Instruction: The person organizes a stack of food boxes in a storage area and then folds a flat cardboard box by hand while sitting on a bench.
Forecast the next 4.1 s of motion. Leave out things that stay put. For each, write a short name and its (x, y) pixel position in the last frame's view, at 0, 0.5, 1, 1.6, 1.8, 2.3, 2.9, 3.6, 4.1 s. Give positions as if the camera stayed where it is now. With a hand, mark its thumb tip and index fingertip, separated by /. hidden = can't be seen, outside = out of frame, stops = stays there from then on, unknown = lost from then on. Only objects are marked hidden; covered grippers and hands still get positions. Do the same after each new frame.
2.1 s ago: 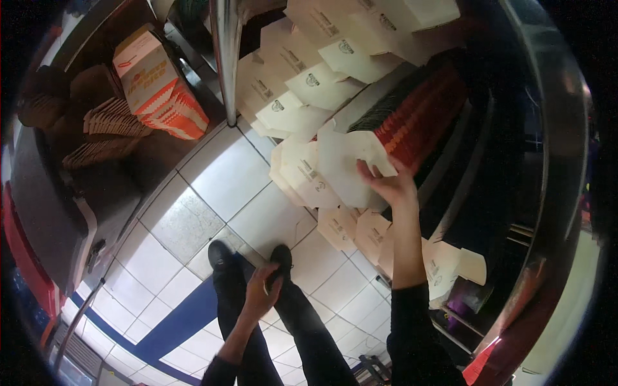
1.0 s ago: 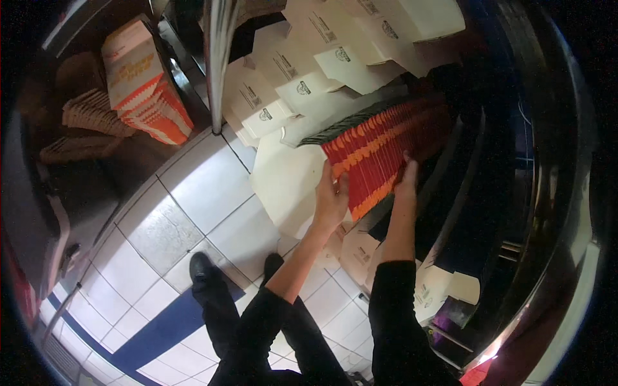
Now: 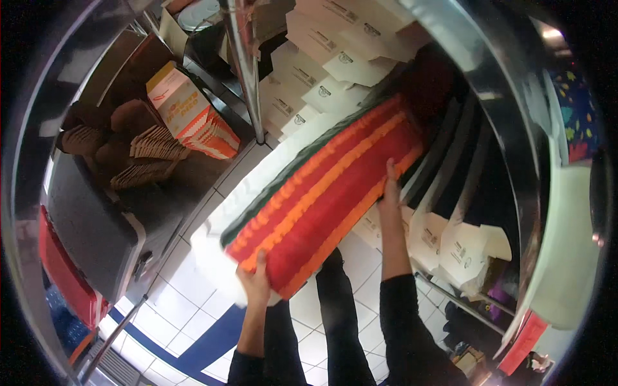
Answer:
stack of red, orange-striped and green food boxes: (314, 193) (247, 343) hidden (545, 186) (549, 166) stops
stack of plain red food boxes: hidden (534, 311) (534, 311) (534, 311) (534, 311) (530, 315) (521, 333) outside (287, 372)
left hand: (260, 254)/(257, 250) outside unknown
right hand: (389, 160)/(387, 163) (325, 373)/(318, 355) unknown

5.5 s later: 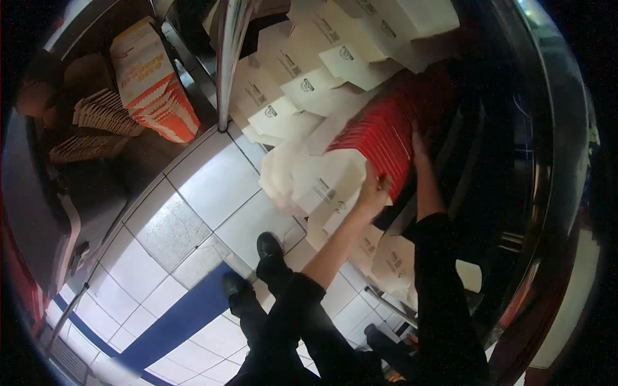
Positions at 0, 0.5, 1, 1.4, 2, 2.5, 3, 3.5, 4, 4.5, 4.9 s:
stack of red, orange-striped and green food boxes: (534, 208) (534, 208) (534, 208) (534, 261) hidden outside (293, 242) (387, 166) (387, 173) (405, 167) (431, 129)
stack of plain red food boxes: (372, 140) (339, 172) stops
left hand: (385, 172)/(364, 156) (293, 245)/(288, 230) unknown
right hand: (415, 118)/(431, 125) (312, 266)/(329, 252) (474, 368)/(467, 366) (553, 295)/(544, 282) unknown

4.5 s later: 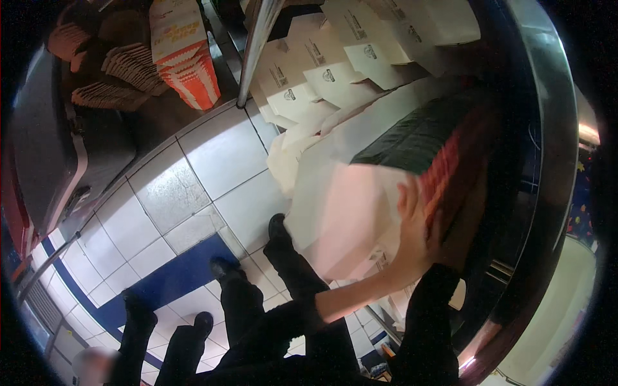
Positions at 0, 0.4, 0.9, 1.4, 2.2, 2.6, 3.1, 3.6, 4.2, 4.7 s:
stack of red, orange-striped and green food boxes: (406, 164) (437, 132) (428, 213) (428, 213) (428, 213) (428, 213) (428, 213) hidden hidden hidden
second stack of red, orange-striped and green food boxes: (558, 304) (558, 304) (558, 304) (525, 288) (482, 328) outside outside (311, 286) (404, 182) (391, 198)
left hand: (437, 210)/(422, 174) (452, 170)/(435, 141) (379, 350)/(385, 338) (557, 338)/(558, 317) outside/(482, 382) outside outside (269, 367)/(243, 348) (456, 222)/(446, 187) (449, 262)/(432, 225)
right hand: (486, 144)/(474, 142) (457, 195)/(469, 182) outside (528, 312)/(516, 299) (536, 306)/(524, 289) (510, 358)/(503, 332) outside/(294, 372) (481, 209)/(463, 188) (486, 200)/(477, 184) (468, 217)/(463, 200)

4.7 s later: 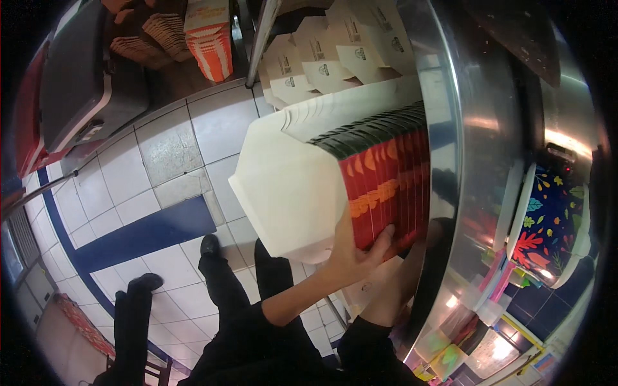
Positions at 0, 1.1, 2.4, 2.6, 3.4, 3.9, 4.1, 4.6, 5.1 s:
second stack of red, orange-striped and green food boxes: (357, 179) (391, 133) (338, 364) hidden hidden hidden hidden hidden hidden
left hand: (393, 235)/(379, 194) (205, 273)/(205, 267) (102, 299)/(102, 294) (114, 320)/(114, 316) outside outside outside outside outside
right hand: (427, 209)/(427, 196) (365, 203)/(379, 193) outside outside unknown

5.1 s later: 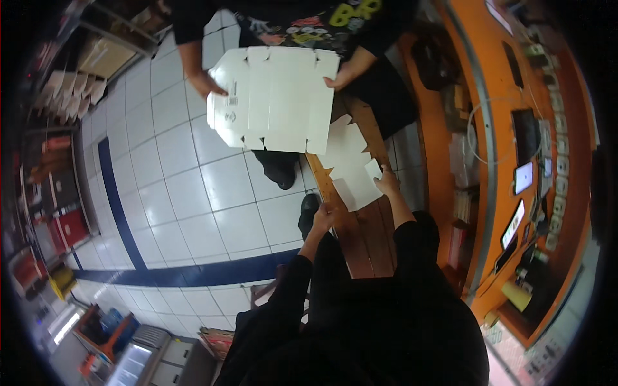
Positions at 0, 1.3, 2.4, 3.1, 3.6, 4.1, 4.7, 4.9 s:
small bundle of flat white box blanks: (348, 166) (346, 188) (346, 196) (347, 205) (347, 200) (349, 208) (341, 238) (317, 257)
left hand: (336, 208)/(329, 204) (347, 210)/(348, 206) (344, 219)/(326, 213) (351, 229)/(330, 225) (346, 228)/(327, 222) (345, 232)/(326, 228) (338, 259)/(333, 252) (328, 281)/(319, 273)
right hand: (375, 181)/(384, 166) (368, 204)/(368, 194) (369, 213)/(377, 199) (369, 214)/(376, 201) (371, 210)/(369, 199) (366, 218)/(363, 208) (362, 242)/(351, 236) (343, 255)/(337, 247)

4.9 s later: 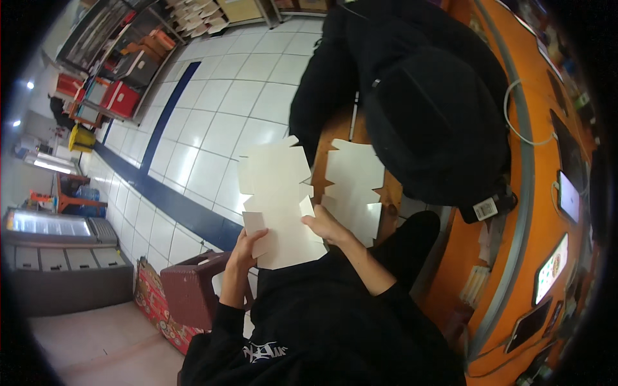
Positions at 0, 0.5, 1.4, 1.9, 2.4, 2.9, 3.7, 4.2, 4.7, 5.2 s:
small bundle of flat white box blanks: (279, 205) (237, 163) (213, 165) (217, 153) (319, 168) (337, 172) (335, 166) (351, 165) stops
left hand: (268, 229)/(267, 219) (275, 250)/(265, 234) (232, 202)/(243, 188) (216, 191)/(216, 184) (315, 201)/(307, 180) (330, 196)/(318, 179) (321, 208)/(307, 195) (323, 203)/(317, 199) (335, 208)/(331, 203) (337, 209)/(340, 194)
right hand: (306, 216)/(306, 210) (260, 216)/(278, 188) (256, 223)/(253, 196) (289, 193)/(292, 182) (359, 206)/(361, 204) (360, 213)/(363, 212) (355, 207)/(358, 211) (359, 210)/(360, 212) stops

